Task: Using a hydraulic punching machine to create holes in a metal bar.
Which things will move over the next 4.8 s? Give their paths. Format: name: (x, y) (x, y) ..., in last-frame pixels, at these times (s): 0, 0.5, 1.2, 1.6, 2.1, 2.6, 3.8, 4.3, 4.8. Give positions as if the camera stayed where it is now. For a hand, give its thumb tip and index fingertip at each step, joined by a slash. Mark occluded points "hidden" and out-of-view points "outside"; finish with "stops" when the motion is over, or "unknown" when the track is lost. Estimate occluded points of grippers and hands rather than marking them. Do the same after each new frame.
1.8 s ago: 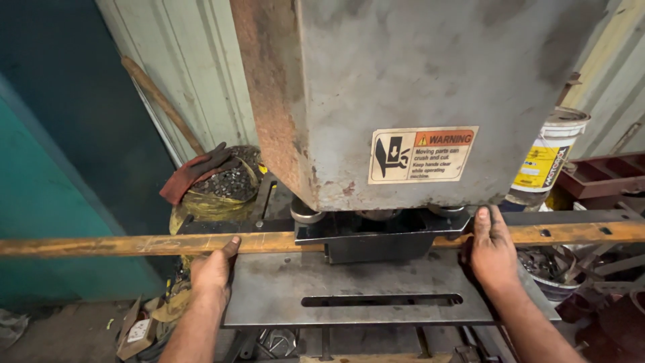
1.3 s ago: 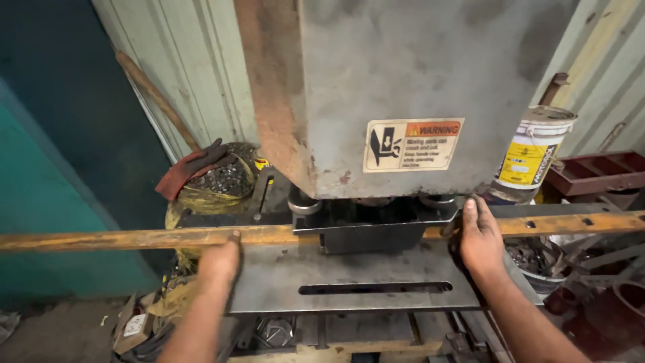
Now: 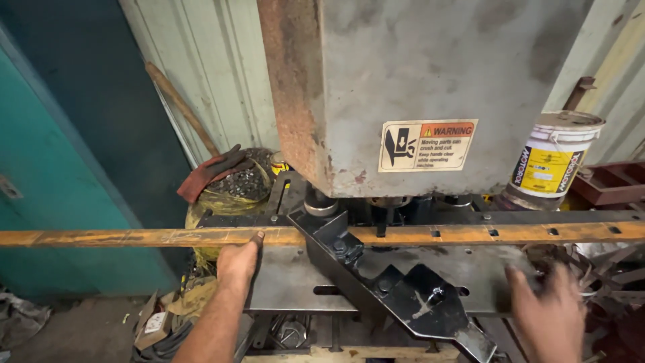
left hand: (260, 234)/(245, 247) (262, 235)/(245, 258) (265, 237)/(252, 257) stops
right hand: (528, 271)/(541, 267) (491, 245)/(530, 254) (491, 245)/(525, 249) stops

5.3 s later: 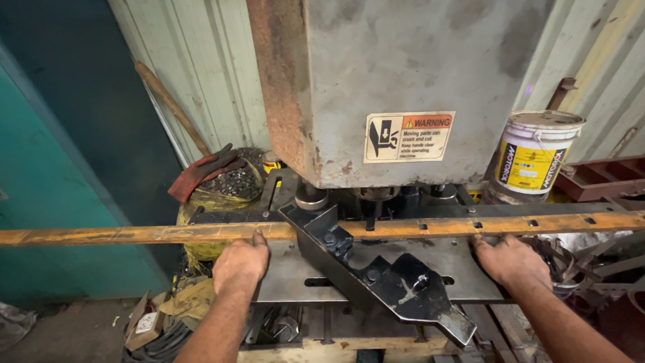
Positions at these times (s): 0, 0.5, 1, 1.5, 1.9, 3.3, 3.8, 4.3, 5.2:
right hand: (476, 237)/(507, 241) (475, 237)/(507, 243) (476, 237)/(508, 243) (482, 237)/(510, 243) (570, 284)/(549, 289) unknown

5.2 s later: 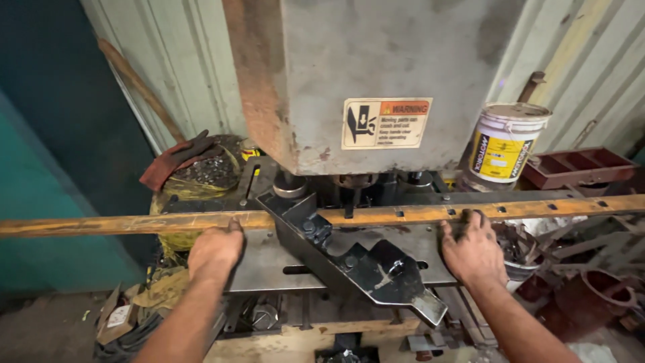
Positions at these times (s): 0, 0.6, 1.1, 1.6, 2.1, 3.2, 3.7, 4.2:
right hand: (443, 225)/(470, 214) (443, 226)/(472, 211) (441, 226)/(466, 215) (442, 226)/(466, 215) (441, 224)/(466, 213) (436, 224)/(465, 210) (462, 217)/(497, 224) (457, 215)/(497, 220)

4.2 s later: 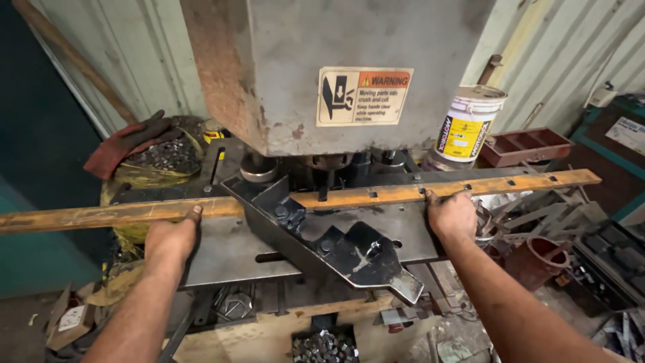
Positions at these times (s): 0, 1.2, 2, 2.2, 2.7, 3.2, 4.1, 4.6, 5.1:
long rusty flat metal bar: (310, 201) (299, 195) (302, 203) (301, 203) (300, 204) (308, 204) (262, 209) stops
black hinged stripper guard: (326, 245) (326, 245) (326, 245) (326, 245) (326, 245) (328, 233) (327, 195) stops
left hand: (198, 206)/(179, 220) (175, 208)/(172, 219) (165, 208)/(161, 207) (163, 207)/(161, 206) (235, 208)/(210, 170) (244, 217)/(226, 190) (249, 215)/(227, 186) stops
right hand: (428, 192)/(464, 196) (463, 179)/(465, 177) (451, 189)/(454, 185) (452, 188)/(456, 183) (449, 224)/(457, 223) (409, 266)/(409, 249) (414, 173)/(414, 160) stops

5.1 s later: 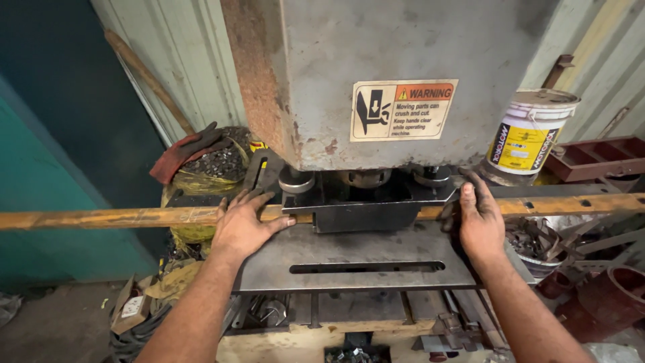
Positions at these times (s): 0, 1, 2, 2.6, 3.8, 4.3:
long rusty flat metal bar: (302, 216) (343, 215) stops
black hinged stripper guard: (366, 206) (368, 258) stops
left hand: (292, 225)/(270, 194) (187, 217)/(184, 226) (227, 211)/(225, 212) (228, 210)/(228, 213) (227, 210)/(221, 213) (229, 210)/(222, 212)
right hand: (465, 186)/(460, 173) (494, 217)/(495, 217) (519, 201)/(521, 197) (523, 200)/(526, 196) (520, 201)/(521, 197) (453, 311)/(456, 279)

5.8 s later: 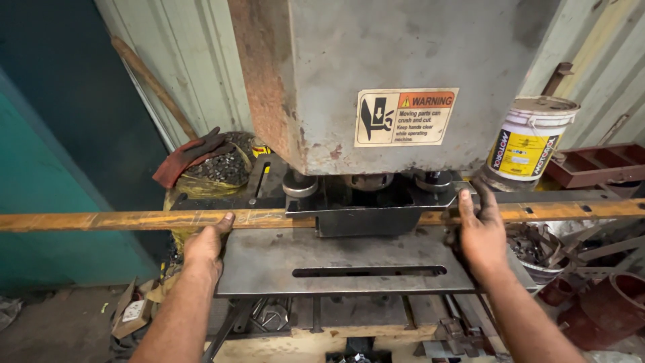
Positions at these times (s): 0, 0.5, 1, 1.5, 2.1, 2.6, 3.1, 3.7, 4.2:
long rusty flat metal bar: (306, 220) (355, 218) (341, 218) (348, 220) stops
black hinged stripper guard: (370, 210) (373, 243) (355, 274) stops
left hand: (231, 215)/(225, 218) (233, 216)/(228, 220) (201, 221)/(196, 221) (236, 218)/(222, 216) (225, 220)/(223, 220) (229, 220)/(228, 221) (229, 219)/(227, 222) (230, 220)/(225, 219) (230, 218)/(224, 217)
right hand: (461, 194)/(460, 190) (494, 259)/(486, 253) (494, 223)/(493, 225) (517, 212)/(519, 208) (510, 210)/(518, 205) (514, 208)/(522, 203) (516, 207)/(527, 204) (515, 208)/(521, 204) (456, 310)/(455, 306)

